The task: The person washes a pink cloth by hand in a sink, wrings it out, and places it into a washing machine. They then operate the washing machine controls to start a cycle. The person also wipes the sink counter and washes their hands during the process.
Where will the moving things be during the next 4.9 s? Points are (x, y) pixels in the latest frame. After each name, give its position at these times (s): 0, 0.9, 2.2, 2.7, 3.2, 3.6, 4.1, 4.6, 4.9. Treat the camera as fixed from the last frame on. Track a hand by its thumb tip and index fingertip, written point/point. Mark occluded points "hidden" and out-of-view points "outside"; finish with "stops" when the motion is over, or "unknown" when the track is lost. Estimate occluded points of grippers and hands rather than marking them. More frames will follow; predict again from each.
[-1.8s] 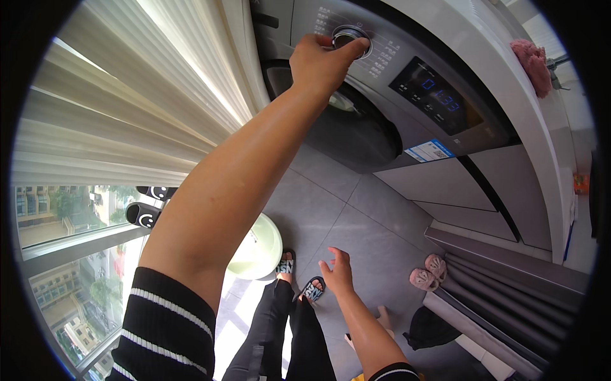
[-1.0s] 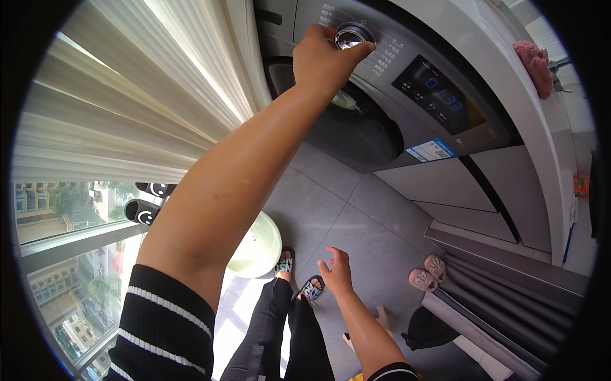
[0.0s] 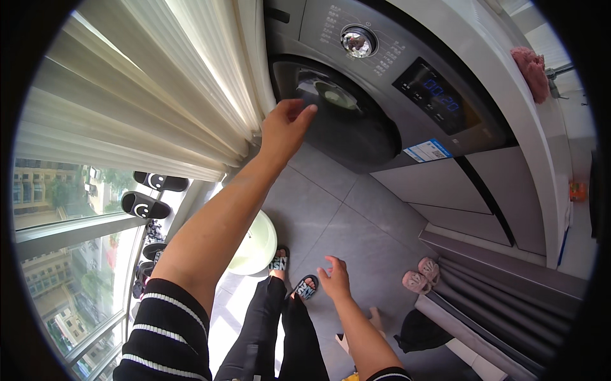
left hand: (314, 109)/(299, 106) (379, 51)/(335, 38) (244, 273)/(237, 268) (267, 230)/(257, 217) (425, 137)/(410, 134) (414, 129)/(402, 145) stops
right hand: (318, 269)/(327, 257) (319, 267)/(328, 255) (366, 269)/(376, 254) (450, 244)/(458, 217) (529, 184)/(527, 176) (554, 165)/(554, 160) (541, 150)/(541, 151) stops

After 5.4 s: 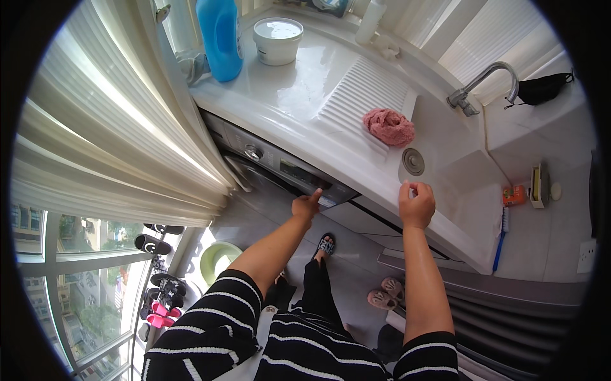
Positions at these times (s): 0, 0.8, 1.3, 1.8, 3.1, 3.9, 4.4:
pink cloth: (389, 127) (389, 127) (389, 127) (389, 127) (389, 127) (456, 145) (460, 154)
left hand: (321, 190)/(317, 203) (319, 211)/(311, 218) (256, 259)/(251, 261) (420, 166)/(417, 166) (473, 145)/(460, 150) (447, 134)/(444, 135) (440, 145)/(444, 149)
right hand: (407, 183)/(411, 188) (410, 182)/(412, 188) (406, 184)/(408, 190) (437, 155)/(437, 156) (437, 112)/(432, 113) (450, 134)/(438, 136) (452, 147)/(450, 144)

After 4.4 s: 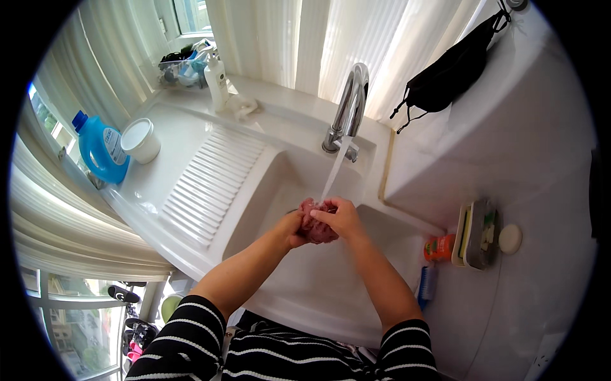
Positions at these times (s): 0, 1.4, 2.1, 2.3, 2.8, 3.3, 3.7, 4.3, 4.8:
pink cloth: (316, 221) hidden (145, 168) (143, 201) (186, 143) (143, 135) (136, 140) (174, 118) (278, 178)
white lidded plastic tub: (140, 140) (140, 140) (140, 140) (140, 140) (142, 146) (118, 184) (131, 191) (136, 189) (146, 167)
left hand: (312, 206)/(321, 208) (272, 182)/(277, 193) (145, 160)/(157, 174) (132, 153)/(138, 167) (132, 163)/(139, 158) (108, 200)/(116, 185) (119, 205)/(127, 192) (121, 200)/(129, 188) (131, 179)/(138, 172)
right hand: (316, 209)/(322, 202) (282, 188)/(277, 192) (168, 180)/(173, 174) (145, 223)/(143, 213) (216, 158)/(218, 151) (155, 161)/(150, 146) (148, 158)/(142, 150) (182, 132)/(187, 118) (298, 190)/(308, 182)

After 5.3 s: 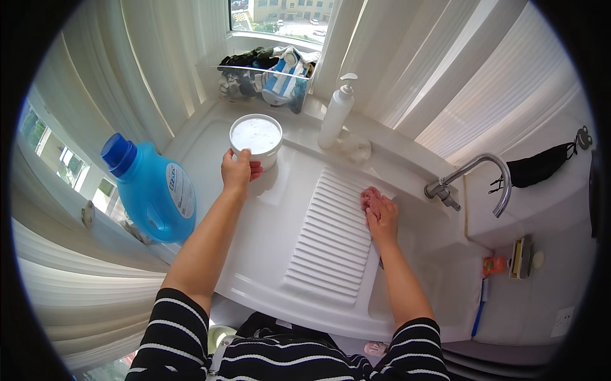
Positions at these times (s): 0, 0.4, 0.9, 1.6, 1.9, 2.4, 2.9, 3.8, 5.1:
pink cloth: (371, 200) (333, 184) (385, 210) (177, 181) (226, 228) (183, 211) (240, 207) (254, 225) (288, 279)
blue detergent bottle: (154, 190) (154, 190) (152, 189) (112, 313) (114, 288) (120, 218) (133, 200) (178, 160) (178, 160)
left hand: (247, 150)/(237, 148) (259, 231)/(248, 212) (154, 203)/(129, 197) (98, 349)/(70, 326) (107, 329)/(78, 301) (122, 232)/(99, 226) (136, 213)/(112, 208) (171, 207)/(141, 190) (244, 241)/(242, 228)
right hand: (370, 210)/(375, 199) (332, 196)/(333, 180) (387, 219)/(391, 206) (174, 198)/(170, 186) (235, 249)/(224, 237) (180, 231)/(176, 222) (244, 225)/(236, 209) (249, 234)/(254, 228) (282, 300)/(276, 288)

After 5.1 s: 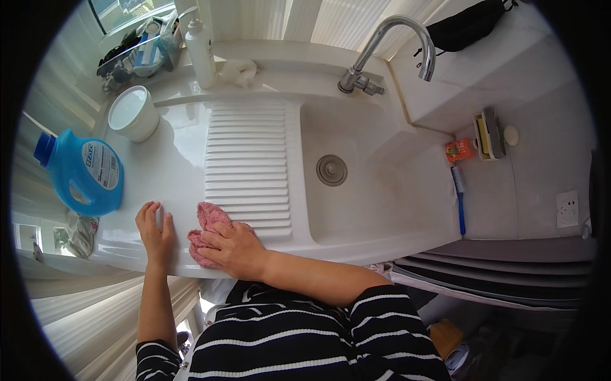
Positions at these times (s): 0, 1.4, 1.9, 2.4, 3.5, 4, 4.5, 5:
pink cloth: (211, 235) (357, 194) (240, 149) (252, 74) (273, 86) (188, 87) (314, 81) (333, 109)
white pump bottle: (200, 52) (200, 52) (200, 52) (182, 53) (148, 141) (140, 166) (168, 100) (174, 87)
white mesh foaming net: (238, 72) (238, 72) (236, 89) (199, 101) (176, 187) (177, 204) (192, 160) (196, 149)
left hand: (165, 216)/(157, 205) (279, 182)/(272, 168) (237, 104)/(231, 97) (203, 63)/(184, 66) (178, 153)/(163, 144) (175, 178)/(155, 167) (196, 118)/(179, 108) (200, 106)/(188, 103)
right hand: (216, 260)/(203, 250) (353, 196)/(353, 196) (250, 171)/(237, 157) (254, 82)/(253, 64) (270, 99)/(269, 82) (194, 106)/(191, 86) (310, 95)/(320, 80) (337, 121)/(339, 105)

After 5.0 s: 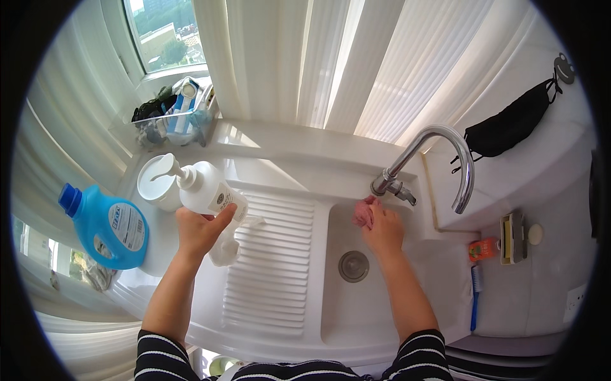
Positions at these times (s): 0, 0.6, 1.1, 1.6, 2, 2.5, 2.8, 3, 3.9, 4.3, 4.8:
pink cloth: (366, 212) (253, 195) (351, 219) (336, 294) (350, 288) (363, 301) (382, 292) (394, 280) (381, 266) (382, 264) (375, 262)
white pump bottle: (207, 190) (176, 237) (167, 234) (175, 223) (257, 167) (280, 137) (283, 147) stops
white mesh foaming net: (225, 249) (204, 283) (201, 284) (202, 278) (261, 230) (275, 214) (265, 233) stops
left hand: (233, 207)/(221, 198) (197, 246)/(179, 229) (195, 239)/(180, 226) (200, 231)/(188, 217) (276, 182)/(263, 172) (295, 157)/(267, 144) (283, 208)/(257, 187) (284, 254)/(261, 206) (383, 258)/(384, 255) (380, 260)/(383, 253) (364, 246)/(379, 248)
right hand: (368, 226)/(372, 209) (262, 209)/(262, 193) (350, 222)/(352, 210) (337, 307)/(333, 287) (353, 301)/(354, 280) (365, 316)/(368, 294) (385, 298)/(387, 281) (407, 270)/(401, 264) (401, 187)/(401, 179) (401, 188)/(399, 186) (376, 265)/(375, 252)

